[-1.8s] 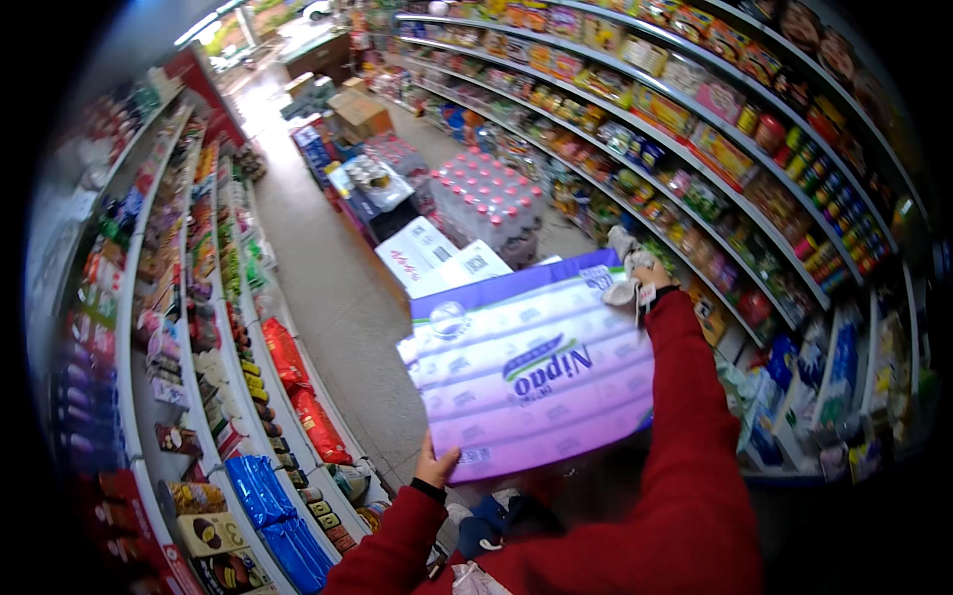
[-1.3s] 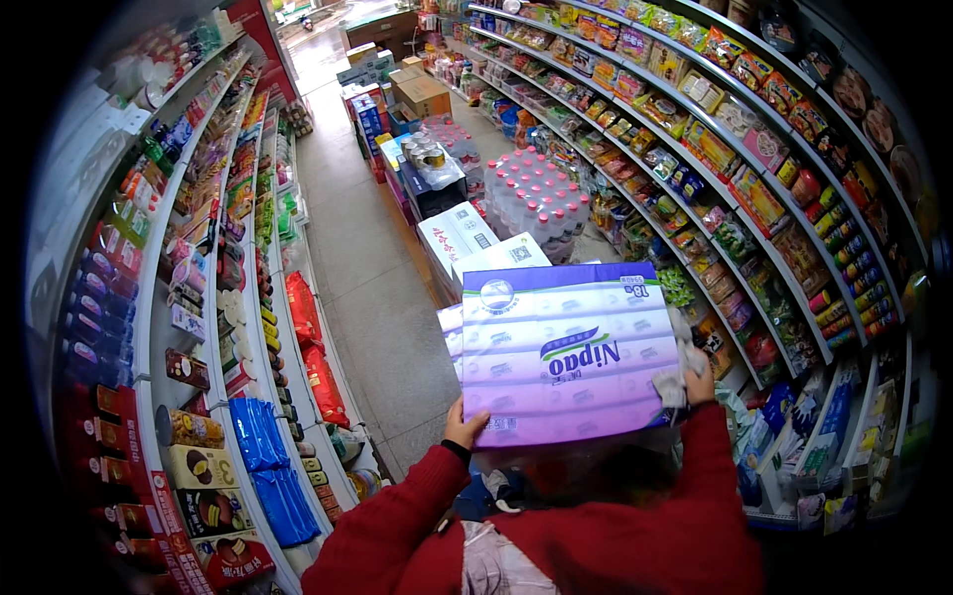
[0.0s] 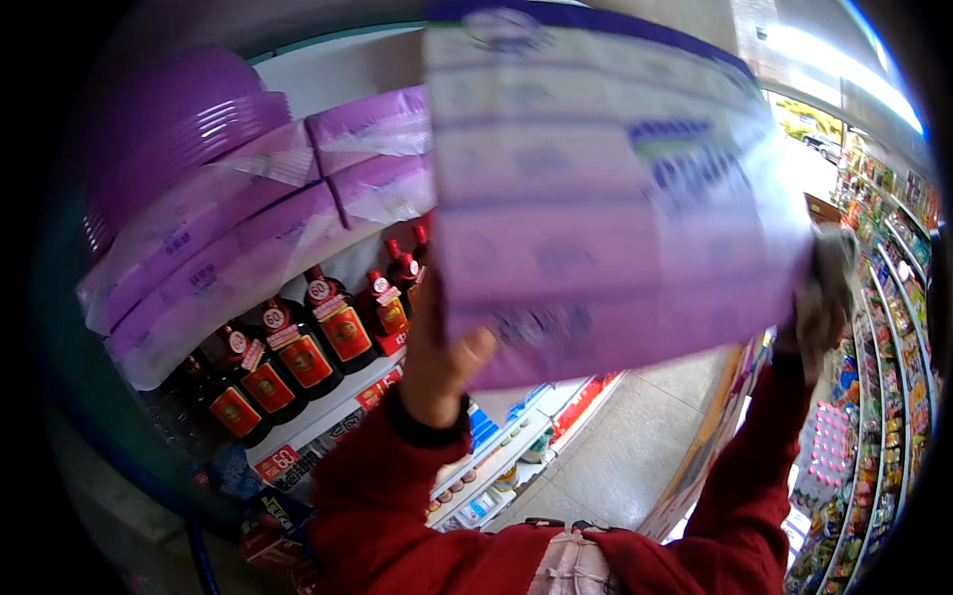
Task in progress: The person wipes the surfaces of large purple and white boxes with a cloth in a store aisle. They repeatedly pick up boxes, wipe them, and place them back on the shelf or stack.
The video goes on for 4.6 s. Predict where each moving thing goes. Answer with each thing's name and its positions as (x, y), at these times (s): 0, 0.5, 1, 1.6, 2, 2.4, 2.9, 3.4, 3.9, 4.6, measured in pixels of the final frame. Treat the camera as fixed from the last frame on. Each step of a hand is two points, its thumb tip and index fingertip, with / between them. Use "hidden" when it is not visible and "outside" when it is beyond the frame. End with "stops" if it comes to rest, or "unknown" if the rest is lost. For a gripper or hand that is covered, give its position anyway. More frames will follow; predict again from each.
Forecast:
purple Nipao tissue pack: (610, 201) (439, 90) (412, 62) (396, 71) (417, 50) (482, 91) hidden hidden hidden hidden
white Nipao tissue pack with purple stripes: (751, 496) (751, 496) (751, 496) (751, 496) (751, 496) (751, 496) (751, 496) (772, 486) (786, 492) (807, 512)
grey cleaning cloth: (826, 290) (651, 67) (572, 67) (505, 69) (493, 71) (608, 326) (758, 574) (791, 540) (699, 483) (694, 505)
left hand: (475, 333)/(456, 262) (303, 105)/(311, 91) (327, 111)/(298, 79) (372, 137)/(346, 90) (371, 150)/(360, 103) (505, 292)/(517, 263) (647, 541)/(647, 526) (664, 549)/(665, 536) (660, 549)/(661, 537) (664, 546)/(665, 544)
right hand: (802, 300)/(827, 287) (647, 54)/(666, 45) (512, 75)/(525, 52) (453, 84)/(462, 47) (439, 98)/(443, 67) (575, 329)/(581, 298) (720, 586)/(749, 566) (775, 536)/(796, 528) (683, 494)/(686, 481) (693, 519)/(693, 515)

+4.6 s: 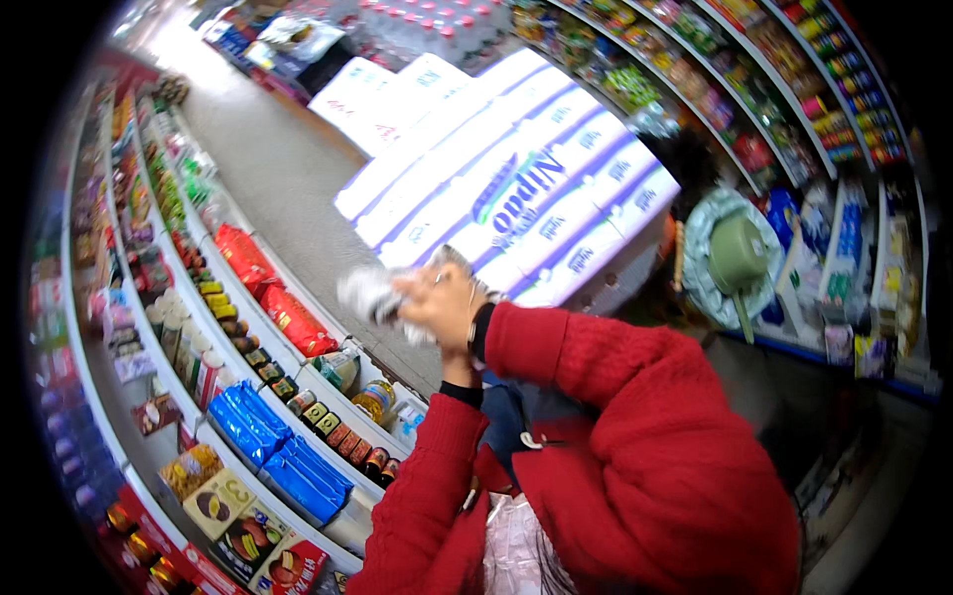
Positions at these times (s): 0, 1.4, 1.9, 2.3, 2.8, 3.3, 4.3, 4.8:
white Nipao tissue pack with purple stripes: (509, 193) (570, 174) (520, 180) (446, 214) (425, 235) (442, 237) (250, 300) hidden
grey cleaning cloth: (395, 293) (662, 253) (603, 123) (428, 101) (327, 216) (452, 419) (515, 175) hidden
left hand: (459, 331)/(458, 312) (450, 348)/(463, 328) (435, 352)/(434, 322) (440, 351)/(433, 321) (402, 374)/(427, 345) (393, 357)/(415, 338) (281, 553)/(209, 498) unknown
right hand: (420, 298)/(413, 293) (663, 269)/(681, 246) (603, 122)/(593, 116) (426, 104)/(430, 96) (355, 259)/(354, 240) (463, 409)/(442, 399) (565, 192)/(535, 170) unknown

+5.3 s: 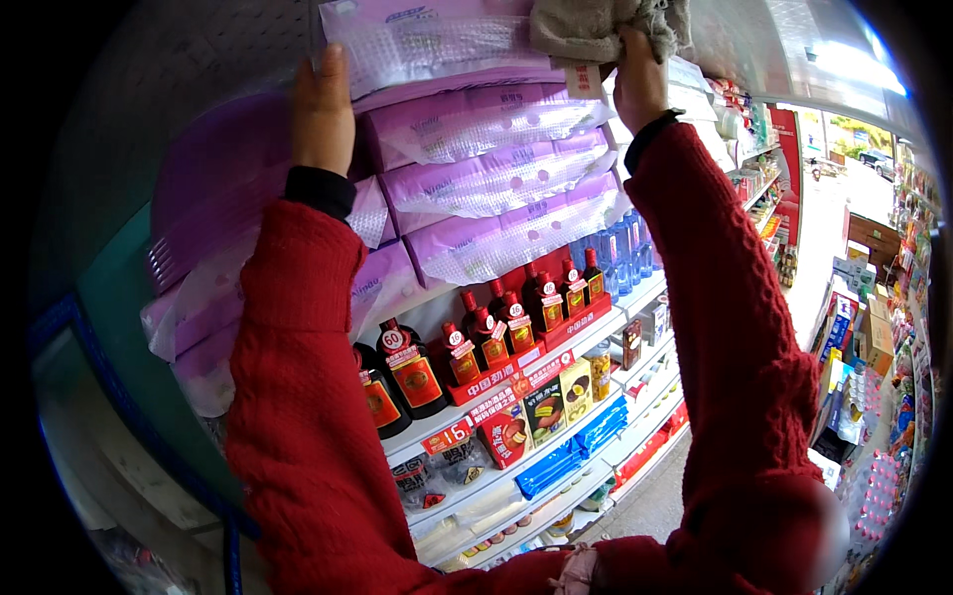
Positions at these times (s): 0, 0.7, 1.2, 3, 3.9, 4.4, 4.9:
white Nipao tissue pack with purple stripes: (469, 37) (469, 61) (463, 73) hidden hidden hidden hidden
grey cleaning cloth: (608, 30) (565, 51) (548, 68) outside outside outside outside
left hand: (334, 54)/(310, 48) (398, 75)/(357, 51) (407, 95)/(390, 55) (595, 573)/(611, 563) (543, 589)/(557, 582) (583, 574)/(594, 569) (683, 543)/(695, 538)
right hand: (616, 48)/(624, 25) (561, 63)/(567, 63) (547, 83)/(547, 84) outside outside outside unknown

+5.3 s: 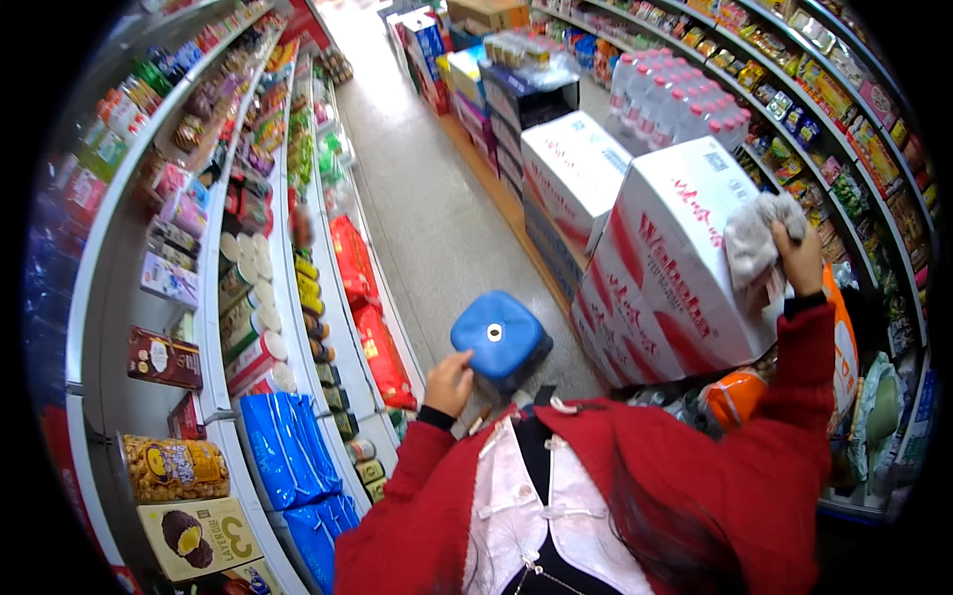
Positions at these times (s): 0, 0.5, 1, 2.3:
grey cleaning cloth: (762, 238) (703, 175) (465, 60) (154, 132)
left hand: (470, 376)/(471, 357) (416, 333)/(417, 314) (336, 169)/(336, 175) unknown
right hand: (773, 226)/(777, 222) (702, 158)/(711, 159) (501, 48)/(501, 45) (158, 109)/(146, 126)

